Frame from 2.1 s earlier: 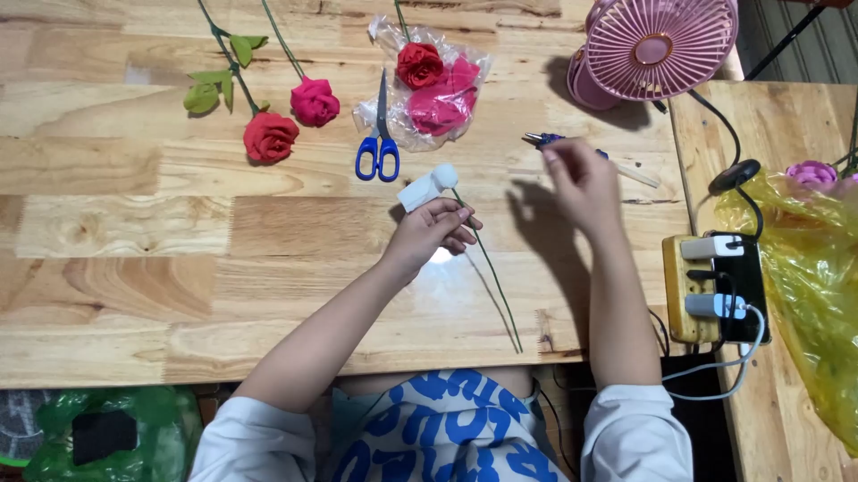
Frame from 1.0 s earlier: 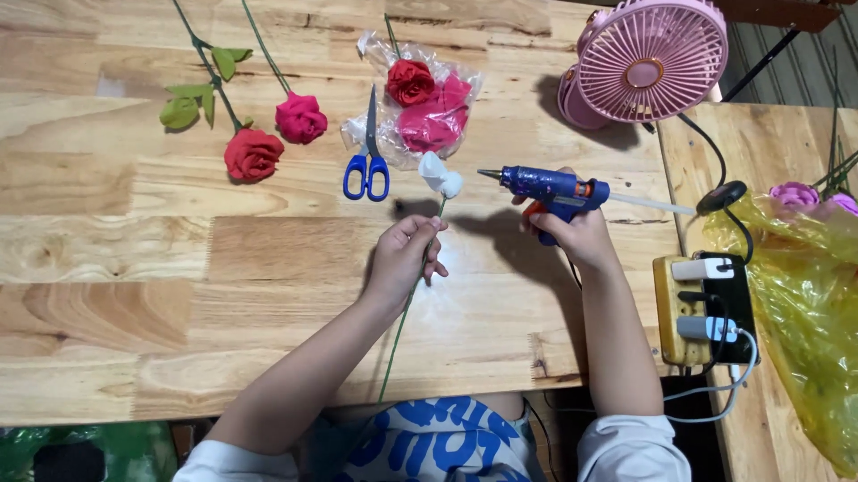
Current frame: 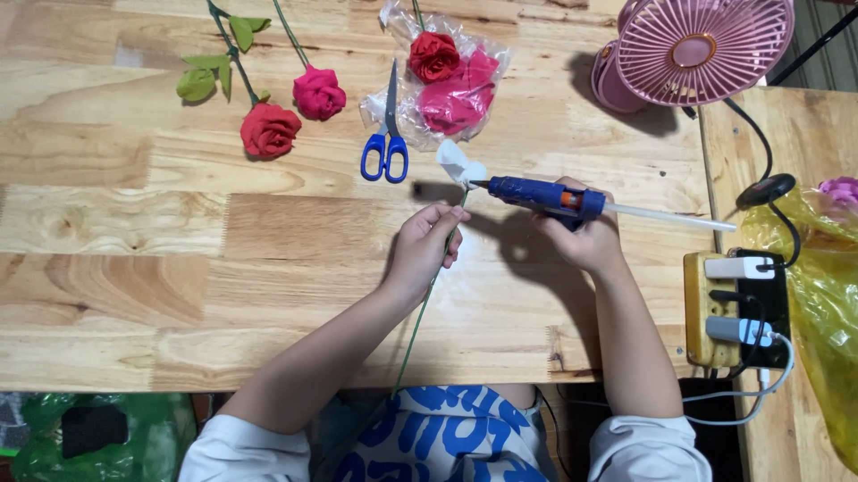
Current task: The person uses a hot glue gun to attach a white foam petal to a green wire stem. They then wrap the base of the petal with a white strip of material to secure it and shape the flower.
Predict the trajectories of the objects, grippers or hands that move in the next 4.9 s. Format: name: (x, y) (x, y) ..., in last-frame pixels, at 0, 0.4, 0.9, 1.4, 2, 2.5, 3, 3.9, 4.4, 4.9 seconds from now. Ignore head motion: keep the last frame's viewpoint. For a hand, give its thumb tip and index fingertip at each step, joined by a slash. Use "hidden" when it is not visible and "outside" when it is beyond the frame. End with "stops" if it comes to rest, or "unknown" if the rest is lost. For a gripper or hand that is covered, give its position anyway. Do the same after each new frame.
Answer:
blue hot glue gun: (550, 198) (620, 147) (633, 181) (525, 269) (511, 266) (509, 263) (510, 274) stops
green wire stem with white bud: (433, 281) (488, 234) (370, 236) (321, 251) (326, 250) (324, 247) (321, 252) stops
left hand: (458, 211)/(467, 216) (487, 247)/(484, 235) (421, 264)/(430, 270) (409, 266)/(417, 269) (406, 258)/(409, 275) (420, 247)/(400, 277) (423, 249)/(408, 267) (418, 252)/(408, 270) (419, 252)/(404, 278) (420, 247)/(402, 281)
right hand: (531, 217)/(536, 209) (594, 176)/(593, 167) (657, 198)/(608, 193) (525, 310)/(524, 266) (518, 298)/(514, 233) (514, 290)/(510, 229) (509, 307)/(516, 232) (509, 304)/(518, 234) (508, 308)/(521, 239) (509, 311)/(523, 243)

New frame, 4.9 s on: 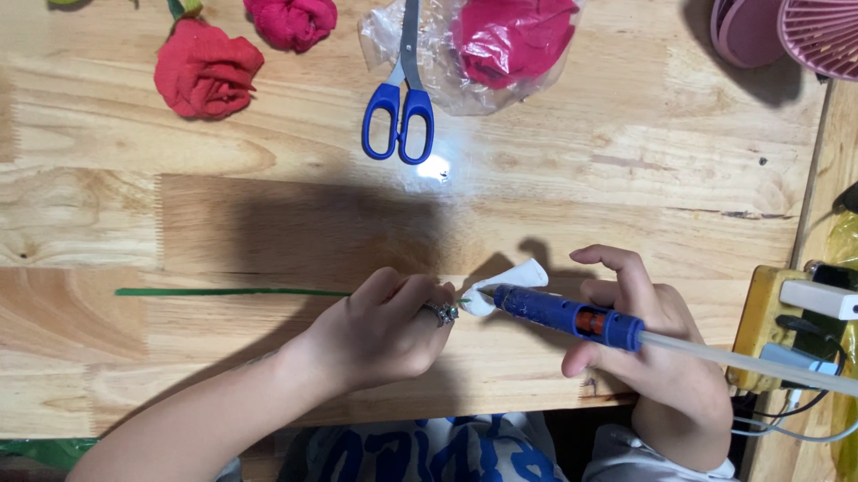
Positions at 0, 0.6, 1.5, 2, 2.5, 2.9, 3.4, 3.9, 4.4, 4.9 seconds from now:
blue hot glue gun: (570, 316) (576, 301) (577, 303) (578, 304) (586, 300) (595, 300) (608, 294) (618, 287) (622, 289) (627, 286)
green wire stem with white bud: (306, 292) (300, 293) (297, 295) (295, 296) (284, 298) (271, 298) (262, 298) stops
left hand: (451, 288)/(423, 329) (448, 283)/(418, 329) (450, 282)/(417, 329) (451, 282)/(416, 333) (452, 280)/(423, 316) (443, 270)/(434, 287) (441, 260)/(430, 274) (438, 259)/(430, 276) (441, 260)/(426, 283) (441, 258)/(414, 293)
right hand: (559, 367)/(581, 265) (592, 349)/(559, 286) (581, 345)/(596, 320) (576, 345)/(601, 324) (575, 342)/(601, 321) (585, 342)/(605, 316) (612, 339)/(604, 305) (633, 329)/(601, 297) (633, 326)/(618, 304) (632, 325)/(622, 301)

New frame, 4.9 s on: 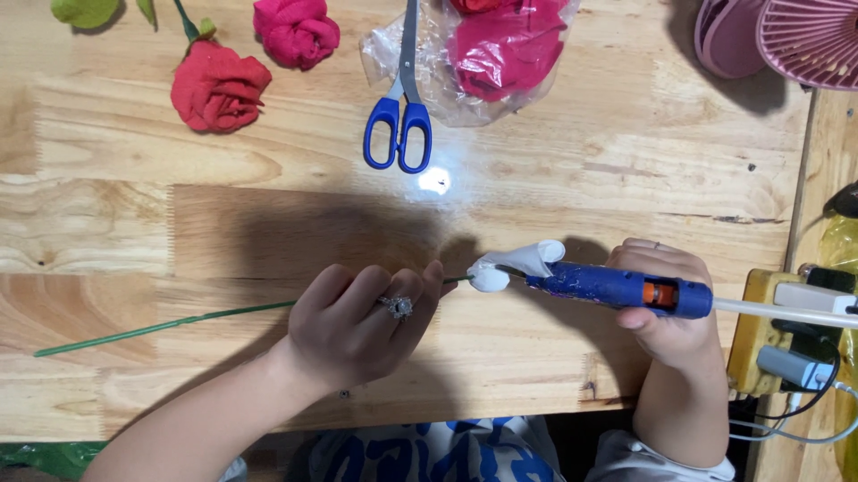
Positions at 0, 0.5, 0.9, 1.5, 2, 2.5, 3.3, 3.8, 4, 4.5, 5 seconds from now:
blue hot glue gun: (621, 288) (627, 288) (629, 284) (634, 283) (635, 283) (639, 279) stops
left hand: (440, 261)/(415, 295) (436, 263)/(427, 279) (433, 263)/(430, 275) (438, 262)/(429, 277) (436, 262)/(430, 277) (436, 265)/(429, 272) (436, 261)/(423, 278) (438, 264)/(432, 269) (434, 262)/(430, 269) (437, 263)/(428, 273) (439, 265)/(436, 268)
right hand: (626, 324)/(618, 303) (639, 322)/(615, 304) (649, 311)/(609, 298) (651, 309)/(630, 307) (647, 313)/(634, 307) (657, 306)/(638, 306) (665, 301)/(640, 311) stops

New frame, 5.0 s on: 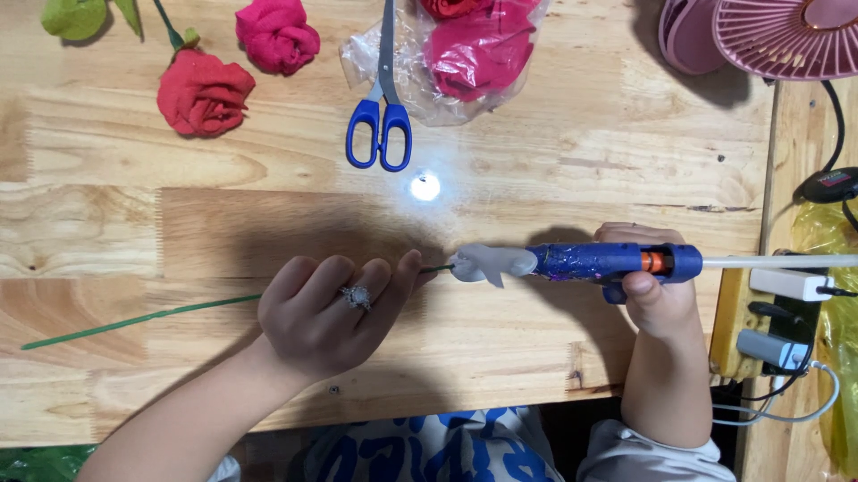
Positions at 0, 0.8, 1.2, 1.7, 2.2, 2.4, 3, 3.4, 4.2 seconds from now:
blue hot glue gun: (614, 261) (614, 264) (614, 265) (609, 263) (605, 267) (642, 241) (612, 152) (615, 152) (625, 161)
green wire stem with white bud: (253, 297) (253, 298) (254, 298) (253, 298) (256, 292) (255, 291) (270, 279) (274, 277) (309, 298)
left hand: (418, 256)/(415, 257) (422, 257)/(414, 256) (420, 257)/(414, 258) (420, 256)/(411, 256) (401, 261)/(401, 258) (398, 254)/(395, 260) (419, 267)/(409, 258) (420, 273)/(410, 256) (437, 294)/(434, 291)
right hand: (635, 278)/(614, 297) (632, 281)/(620, 293) (631, 285)/(619, 296) (627, 281)/(615, 293) (617, 289)/(602, 288) (678, 222)/(631, 241) (625, 134)/(625, 189) (627, 143)/(645, 191) (494, 339)/(485, 262)

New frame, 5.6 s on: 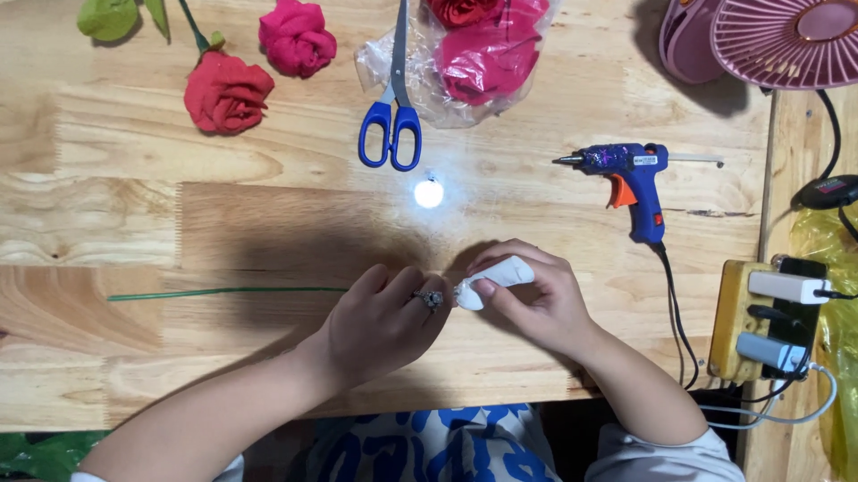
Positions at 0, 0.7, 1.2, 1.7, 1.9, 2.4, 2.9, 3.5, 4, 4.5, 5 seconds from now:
right hand: (475, 282)/(469, 278) (475, 285)/(469, 284) (472, 286)/(466, 284) (476, 293)/(463, 291) (477, 285)/(463, 290) (477, 286)/(466, 289) (482, 284)/(466, 291) (486, 306)/(464, 295) (498, 332)/(467, 296) (488, 304)/(465, 295) (502, 338)/(465, 306)

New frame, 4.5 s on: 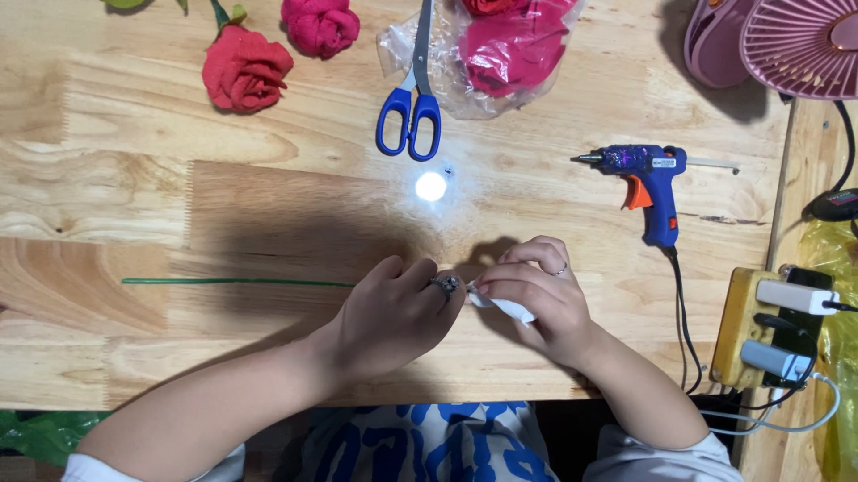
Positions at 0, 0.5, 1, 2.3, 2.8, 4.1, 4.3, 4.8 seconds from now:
left hand: (435, 289)/(444, 295) (437, 293)/(440, 304) (434, 293)/(448, 299) (457, 279)/(452, 283) stops
right hand: (503, 301)/(478, 291) (517, 336)/(478, 302) (530, 311)/(498, 261) (488, 301)/(536, 224) (490, 306)/(521, 250) (486, 306)/(544, 237) stops

